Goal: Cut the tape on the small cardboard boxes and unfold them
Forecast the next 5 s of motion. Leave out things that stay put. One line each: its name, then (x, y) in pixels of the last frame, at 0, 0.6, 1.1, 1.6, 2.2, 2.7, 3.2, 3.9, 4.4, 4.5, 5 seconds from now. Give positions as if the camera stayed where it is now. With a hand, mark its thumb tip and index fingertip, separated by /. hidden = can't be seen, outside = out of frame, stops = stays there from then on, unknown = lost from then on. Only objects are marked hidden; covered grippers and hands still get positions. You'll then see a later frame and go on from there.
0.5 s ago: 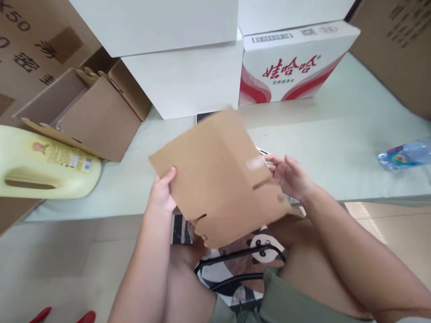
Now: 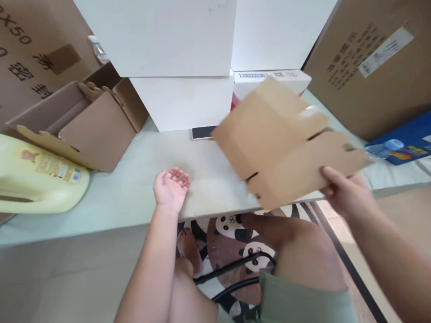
small brown cardboard box: (286, 144) (320, 92) stops
small brown cardboard box: (81, 127) (81, 127) (81, 127) (114, 144) (214, 193) (203, 200) (183, 158) (212, 148) (205, 156) (206, 155) (197, 172)
left hand: (167, 170)/(176, 170) (166, 170)/(172, 173) (128, 182)/(135, 184) (94, 201)/(99, 204) (143, 182)/(152, 167) (175, 171)/(182, 164) (149, 167)/(156, 162) (189, 167)/(186, 172) (188, 171)/(178, 161) (187, 171)/(182, 164) (184, 177)/(173, 163)
right hand: (320, 170)/(326, 176) (309, 130)/(311, 123) (159, 157)/(153, 153) (92, 155)/(103, 150) (232, 198)/(230, 192) (237, 224)/(217, 199) (234, 195)/(223, 169) (243, 169)/(244, 156) (240, 168)/(236, 156) (239, 169)/(234, 158) (231, 182)/(232, 184)

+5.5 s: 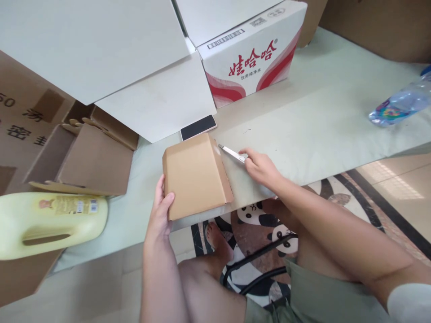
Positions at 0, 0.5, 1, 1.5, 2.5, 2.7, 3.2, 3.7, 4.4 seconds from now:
small brown cardboard box: (195, 176) (195, 176) (194, 176) (193, 176) (192, 173) (192, 177) (209, 170) (195, 168) (199, 168)
white utility knife: (234, 154) (234, 150) (237, 150) (244, 140) (244, 144) stops
left hand: (173, 190)/(164, 176) (172, 192)/(163, 177) (169, 192)/(162, 178) (168, 192)/(162, 178) (169, 192)/(160, 178) (174, 194)/(183, 186) (195, 192)/(203, 183) (173, 189)/(184, 173) (160, 188)/(172, 180)
right hand: (247, 159)/(238, 154) (252, 152)/(241, 152) (257, 152)/(248, 152) (252, 154)/(249, 144) (223, 183)/(215, 158) (223, 191)/(214, 161) (243, 170)/(240, 140) (233, 180)/(214, 162) (230, 170)/(226, 168)

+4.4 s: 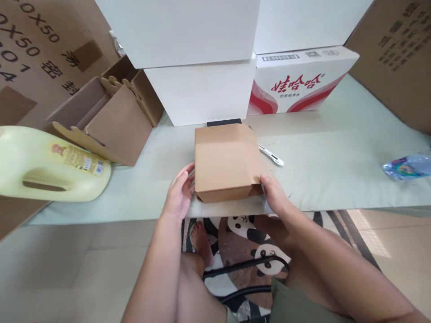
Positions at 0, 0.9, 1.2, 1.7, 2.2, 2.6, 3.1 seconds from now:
left hand: (187, 168)/(195, 165) (199, 172)/(196, 164) stops
right hand: (259, 172)/(249, 170) (251, 179)/(244, 177) (251, 179)/(244, 176) (251, 179)/(243, 175) (251, 178)/(243, 176) (250, 179)/(244, 179) (250, 179)/(245, 181)

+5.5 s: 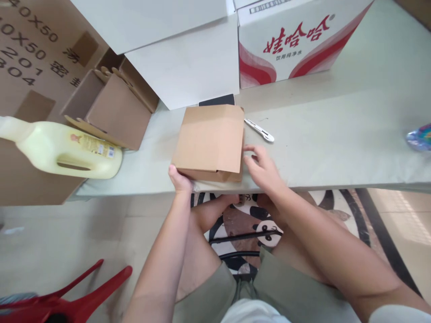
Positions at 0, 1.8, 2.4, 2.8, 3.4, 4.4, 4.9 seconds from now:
small brown cardboard box: (211, 142) (238, 126) (224, 137) (208, 139) (219, 146) (206, 152) (192, 173)
left hand: (167, 164)/(182, 153) (205, 159)/(211, 156) (225, 157)/(218, 145) (194, 165)/(173, 138) (217, 166)/(210, 148) (164, 166)/(190, 162) (159, 194)/(165, 185)
right hand: (242, 157)/(236, 151) (274, 136)/(258, 120) (242, 167)/(231, 151) (234, 161)/(228, 145) (239, 159)/(230, 140) (238, 173)/(226, 158) (256, 145)/(254, 139)

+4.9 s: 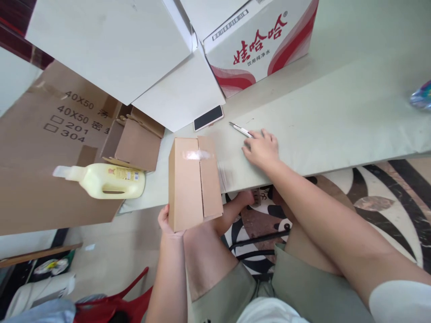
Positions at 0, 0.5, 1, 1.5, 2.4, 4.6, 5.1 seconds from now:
small brown cardboard box: (194, 182) (191, 179) (194, 178) (199, 169) (195, 162) (214, 209) (226, 209)
white utility knife: (243, 131) (224, 149) (219, 153) (224, 149) (247, 147) stops
left hand: (168, 204)/(173, 196) (170, 202)/(177, 191) (175, 199)/(179, 190) (178, 191)/(181, 182) (178, 184)/(185, 175) unknown
right hand: (243, 147)/(242, 141) (231, 154)/(230, 161) (230, 155)/(227, 164) (233, 155)/(230, 163) (233, 165)/(223, 154) (230, 175)/(222, 163) (252, 131)/(239, 150)

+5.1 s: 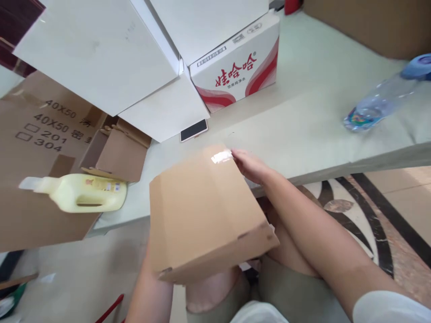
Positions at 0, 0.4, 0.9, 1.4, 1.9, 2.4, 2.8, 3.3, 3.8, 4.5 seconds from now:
small brown cardboard box: (207, 215) (221, 191) (218, 154) (371, 50) (302, 5) stops
small brown cardboard box: (116, 154) (116, 154) (116, 154) (116, 154) (116, 154) (116, 154) (116, 154) (116, 154) (140, 156) (204, 191)
right hand: (228, 146)/(220, 162) (230, 162)/(238, 140) (227, 156)/(237, 157) (324, 102)/(346, 110) (248, 104)/(249, 99) (192, 140)/(189, 132) (191, 139)/(194, 137) (118, 172)/(100, 162) (132, 169)/(132, 165) (183, 193)/(181, 182)

